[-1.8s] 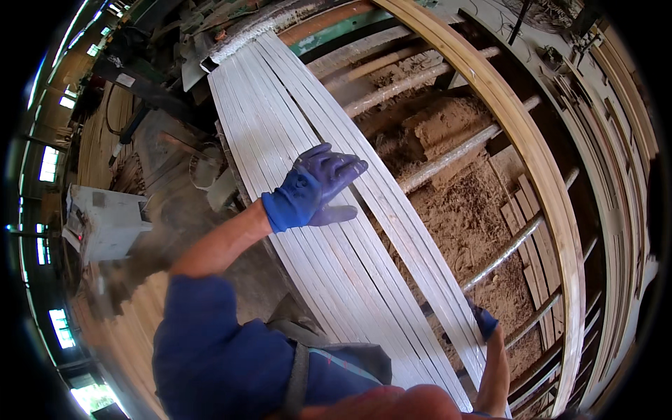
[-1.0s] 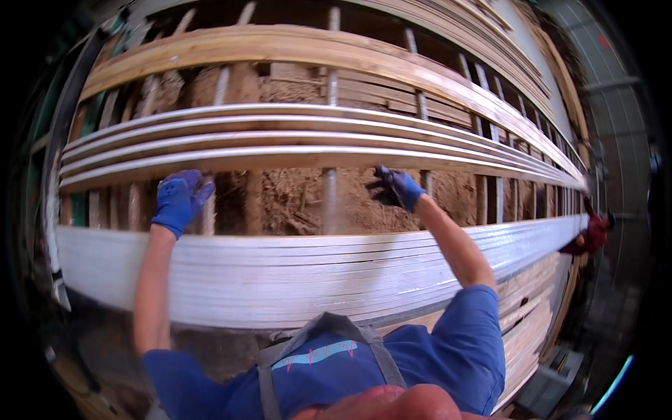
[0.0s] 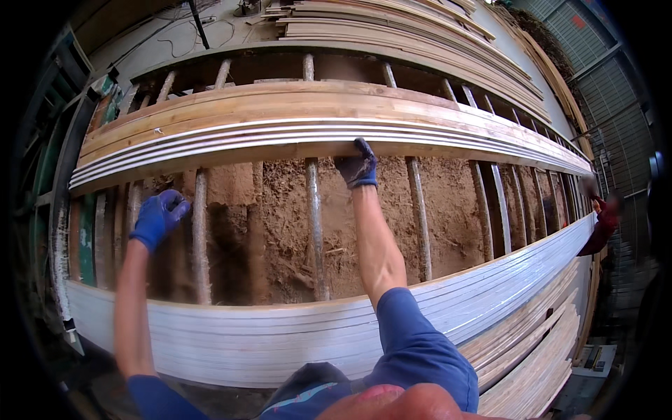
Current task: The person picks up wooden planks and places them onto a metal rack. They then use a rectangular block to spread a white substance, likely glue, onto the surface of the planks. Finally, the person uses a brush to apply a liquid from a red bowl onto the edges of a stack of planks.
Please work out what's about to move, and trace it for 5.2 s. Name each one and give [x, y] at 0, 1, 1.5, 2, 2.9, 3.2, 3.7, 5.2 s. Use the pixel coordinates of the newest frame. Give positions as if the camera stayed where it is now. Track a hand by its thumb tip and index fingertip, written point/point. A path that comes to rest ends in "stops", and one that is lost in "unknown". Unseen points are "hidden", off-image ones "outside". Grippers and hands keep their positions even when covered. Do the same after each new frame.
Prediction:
bunch of long glue-edged wooden planks: [315, 139] [250, 197] [226, 220] [224, 122] [286, 144] stops
bunch of long glue-edged wooden planks: [320, 316] [320, 316] [320, 316] [320, 316] [285, 226] [292, 240] [313, 195] [309, 257]
left hand: [186, 206]/[181, 203] [168, 307]/[162, 296] [162, 318]/[153, 304] [163, 364]/[151, 353] [184, 363]/[172, 351] [195, 336]/[183, 321] [250, 321]/[241, 301] [252, 303]/[247, 289]
right hand: [359, 140]/[350, 130] [372, 224]/[363, 228] [379, 220]/[373, 225] [356, 128]/[351, 131] [375, 168]/[372, 164] [363, 271]/[361, 274] [368, 201]/[362, 196] [378, 309]/[378, 300]

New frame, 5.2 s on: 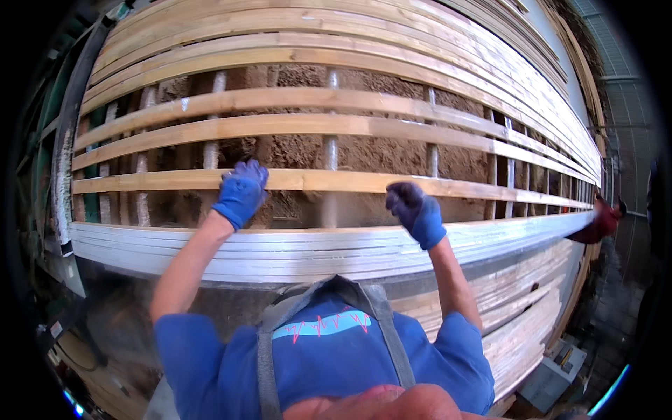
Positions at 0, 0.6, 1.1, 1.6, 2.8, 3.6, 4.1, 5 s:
bunch of long glue-edged wooden planks: [334, 128] [260, 108] [270, 76] [330, 92] stops
bunch of long glue-edged wooden planks: [326, 254] [326, 254] [326, 254] [258, 240] [316, 148] [324, 214] [294, 151] [278, 159]
left hand: [261, 193]/[258, 177] [272, 139]/[269, 132] [289, 112]/[285, 110] [260, 278]/[267, 278] [250, 171]/[263, 164] [221, 231]/[251, 206] [256, 152]/[264, 155] [275, 186]/[288, 188]
right hand: [392, 198]/[393, 191] [387, 149]/[394, 147] [388, 103]/[391, 101] [377, 217]/[378, 221] [398, 170]/[383, 149] [394, 229]/[382, 218] [401, 168]/[381, 167] [400, 195]/[385, 197]

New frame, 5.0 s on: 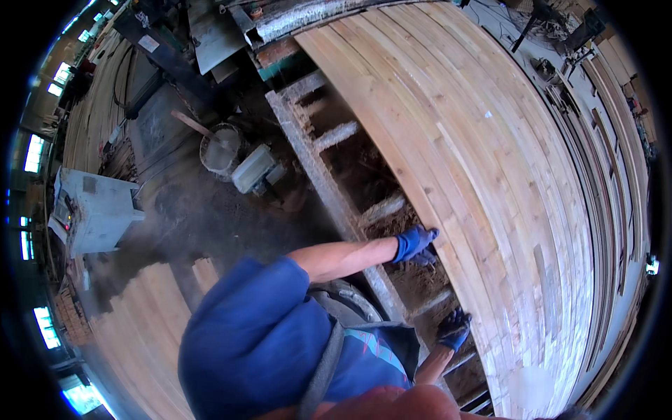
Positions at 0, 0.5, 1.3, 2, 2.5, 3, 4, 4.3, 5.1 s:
left hand: [438, 229]/[435, 237] [361, 248]/[374, 260] [236, 254]/[241, 255] [229, 219]/[233, 215] [199, 106]/[206, 82] [202, 85]/[204, 67] outside stops
right hand: [470, 317]/[460, 309] [454, 309]/[448, 303] [321, 184]/[330, 176] [328, 180]/[334, 175] [273, 67]/[282, 54] [260, 55]/[269, 41] [359, 154]/[374, 152] [387, 188]/[396, 192] [408, 187]/[417, 195]

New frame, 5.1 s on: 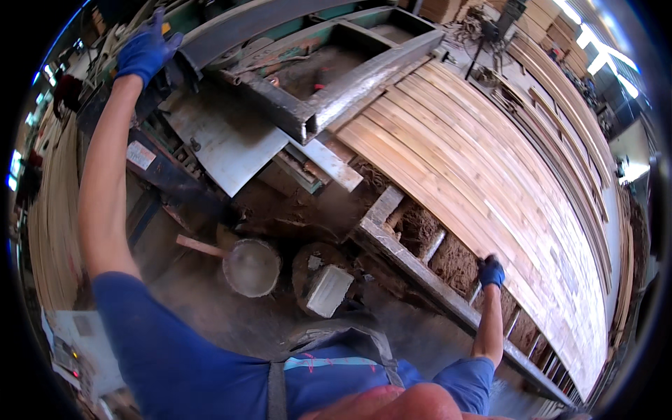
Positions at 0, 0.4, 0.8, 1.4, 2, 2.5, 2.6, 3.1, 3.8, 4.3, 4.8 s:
left hand: [175, 33]/[162, 8] [265, 238]/[264, 209] [272, 380]/[273, 378] [209, 398]/[205, 392] [185, 416]/[191, 414] [84, 305]/[90, 299] [79, 277]/[86, 271] [52, 198]/[56, 195] [71, 146]/[76, 145] [62, 136]/[65, 136] [75, 138]/[75, 137]
right hand: [480, 260]/[486, 263] [460, 237]/[467, 238] [450, 230]/[453, 231] [231, 341]/[236, 339] [78, 277]/[80, 285] [78, 257]/[81, 255] [77, 254]/[78, 251] [68, 184]/[69, 189] [71, 123]/[70, 127] [103, 125]/[104, 125] [98, 109]/[99, 110]

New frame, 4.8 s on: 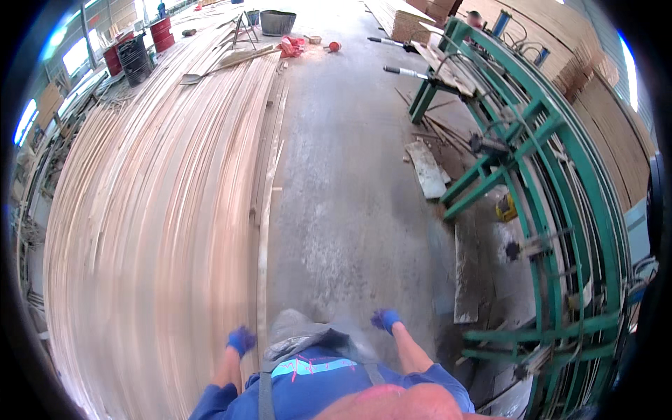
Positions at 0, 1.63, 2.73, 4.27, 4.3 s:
large glued wooden panel: hidden [476, 52] [476, 52] [456, 33] [455, 32]
left hand: [243, 325]/[248, 330] [300, 43]/[301, 46] [364, 25]/[365, 28] [430, 21]/[431, 23] [429, 19]/[430, 22]
right hand: [375, 312]/[371, 315] [367, 27]/[368, 29] [403, 59]/[400, 61] [456, 44]/[456, 48] [455, 43]/[455, 47]

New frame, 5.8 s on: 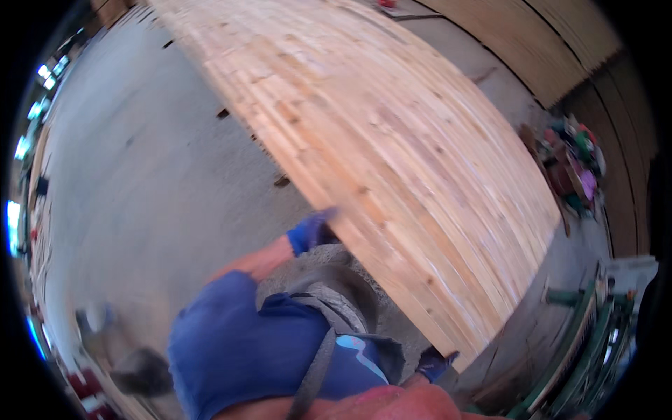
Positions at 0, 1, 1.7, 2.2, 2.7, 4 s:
large glued wooden panel: [352, 121] [580, 317] [552, 254] [521, 246] [496, 239] [553, 383]
left hand: [333, 210]/[346, 214] [448, 292]/[451, 287] [460, 302]/[459, 297] [448, 268]/[449, 271] [453, 266]/[454, 271] [419, 414]/[412, 414]
right hand: [456, 354]/[450, 340] [474, 334]/[461, 337] [490, 338]/[482, 337] [491, 312]/[483, 309] [492, 308]/[484, 305] outside

